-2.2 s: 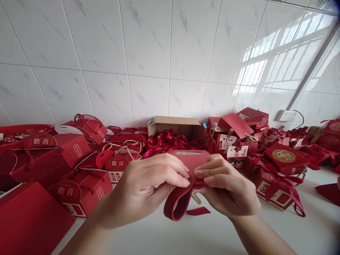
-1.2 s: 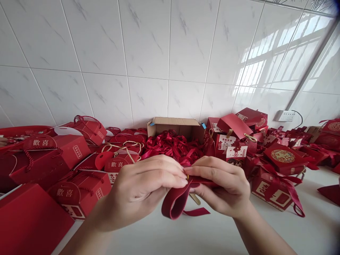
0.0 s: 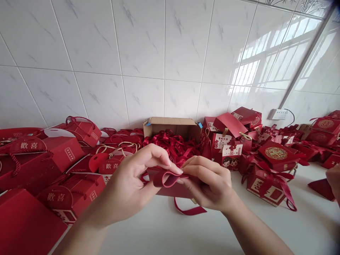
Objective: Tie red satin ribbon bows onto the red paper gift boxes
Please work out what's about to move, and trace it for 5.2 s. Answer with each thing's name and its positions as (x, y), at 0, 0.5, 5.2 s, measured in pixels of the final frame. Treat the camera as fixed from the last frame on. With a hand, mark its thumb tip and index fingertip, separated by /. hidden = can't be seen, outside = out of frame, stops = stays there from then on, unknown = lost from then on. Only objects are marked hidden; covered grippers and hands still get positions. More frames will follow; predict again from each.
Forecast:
red paper gift box: (173, 184) (164, 197) (252, 143)
left hand: (168, 178)/(172, 169) (170, 165)/(168, 137) unknown
right hand: (182, 179)/(178, 177) (176, 171)/(175, 166) unknown

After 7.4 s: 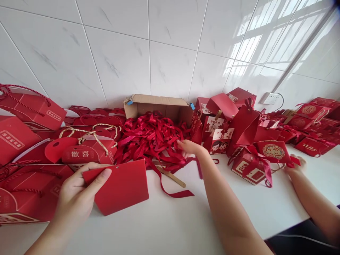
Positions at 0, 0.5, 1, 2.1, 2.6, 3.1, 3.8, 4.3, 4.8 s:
red paper gift box: (122, 186) (123, 184) (123, 185) hidden (150, 168) (140, 178) stops
dark red handle strap: hidden hidden hidden (187, 133) (192, 127) (221, 105) (161, 98) (142, 123) (192, 139)
right hand: (175, 147)/(178, 151) (179, 142)/(180, 139) (177, 145)/(178, 142) (192, 124)/(189, 124) (192, 118)/(192, 120) (202, 115)/(201, 115) (162, 130)/(165, 130) (147, 138)/(148, 134) (157, 130)/(155, 128)

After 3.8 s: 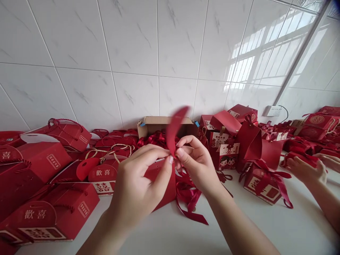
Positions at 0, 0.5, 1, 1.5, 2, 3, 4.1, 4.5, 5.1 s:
red paper gift box: (164, 186) (164, 186) (164, 186) (164, 186) (164, 186) (164, 186) (164, 186) (156, 187) (156, 187)
dark red handle strap: (175, 127) (160, 145) (200, 157) (201, 168) (203, 170) (174, 217) (160, 202) (156, 197) (159, 213)
left hand: (170, 160)/(175, 165) (162, 153)/(164, 157) (166, 152)/(169, 150) (166, 151)/(170, 151) (165, 151)/(170, 155) (168, 168)/(174, 170) (171, 174)/(175, 177) (154, 165)/(151, 158) (155, 175)/(156, 162)
right hand: (177, 151)/(179, 150) (165, 157)/(165, 153) (172, 150)/(170, 148) (172, 152)/(171, 149) (172, 155)/(170, 151) (181, 170)/(175, 179) (185, 175)/(177, 186) (190, 167)/(180, 175) (179, 173)/(174, 179)

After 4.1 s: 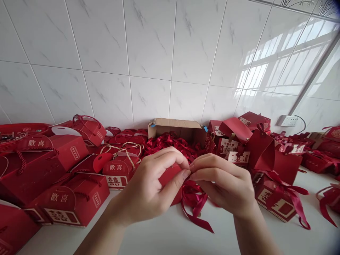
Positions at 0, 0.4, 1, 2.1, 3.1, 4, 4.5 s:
red paper gift box: (170, 181) (166, 185) (165, 185) (178, 182) (175, 180) (176, 186) (185, 158)
dark red handle strap: (175, 197) (171, 192) (170, 209) (158, 205) (173, 215) (189, 214) (182, 214)
left hand: (185, 172)/(190, 175) (166, 163)/(163, 156) (165, 174)/(165, 161) (171, 154)/(169, 158) (178, 164)/(174, 166) (183, 168)/(179, 172) (181, 169)/(181, 175)
right hand: (198, 175)/(191, 184) (203, 168)/(193, 174) (190, 174)/(185, 179) (185, 166)/(185, 164) (190, 167)/(190, 168) (196, 167)/(193, 166) (197, 169)/(192, 169)

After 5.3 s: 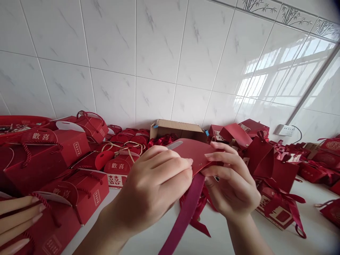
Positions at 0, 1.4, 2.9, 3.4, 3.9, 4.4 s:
red paper gift box: (192, 156) (208, 163) (192, 219) (196, 168) (191, 172) (193, 173)
dark red handle strap: (185, 215) (202, 214) (226, 234) (181, 211) (180, 146) (181, 163)
left hand: (188, 170)/(195, 180) (201, 179)/(203, 171) (204, 190)/(218, 205) (170, 193)/(189, 185) (179, 157)/(176, 133) (178, 153)/(182, 152)
right hand: (206, 170)/(203, 174) (210, 174)/(225, 169) (214, 205)/(222, 188) (199, 176)/(214, 171) (191, 184)/(205, 180) (191, 183)/(206, 180)

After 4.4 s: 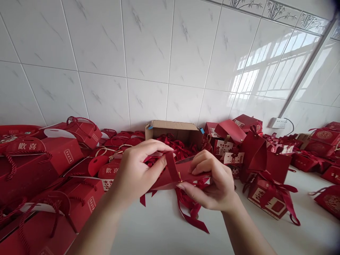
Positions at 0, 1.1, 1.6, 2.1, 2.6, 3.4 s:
red paper gift box: (183, 174) (192, 166) (183, 150) (180, 149) (184, 159) (173, 170)
dark red handle strap: (171, 164) (183, 201) (196, 204) (192, 199) (184, 190) (181, 165)
left hand: (168, 155)/(173, 153) (181, 193)/(194, 187) (179, 177)/(199, 185) (177, 172)/(195, 180) (176, 170)/(192, 170) (170, 166)/(181, 165)
right hand: (182, 184)/(196, 180) (199, 186)/(212, 185) (201, 180)/(203, 164) (201, 175)/(194, 180) (198, 172)/(192, 181) (182, 170)/(183, 167)

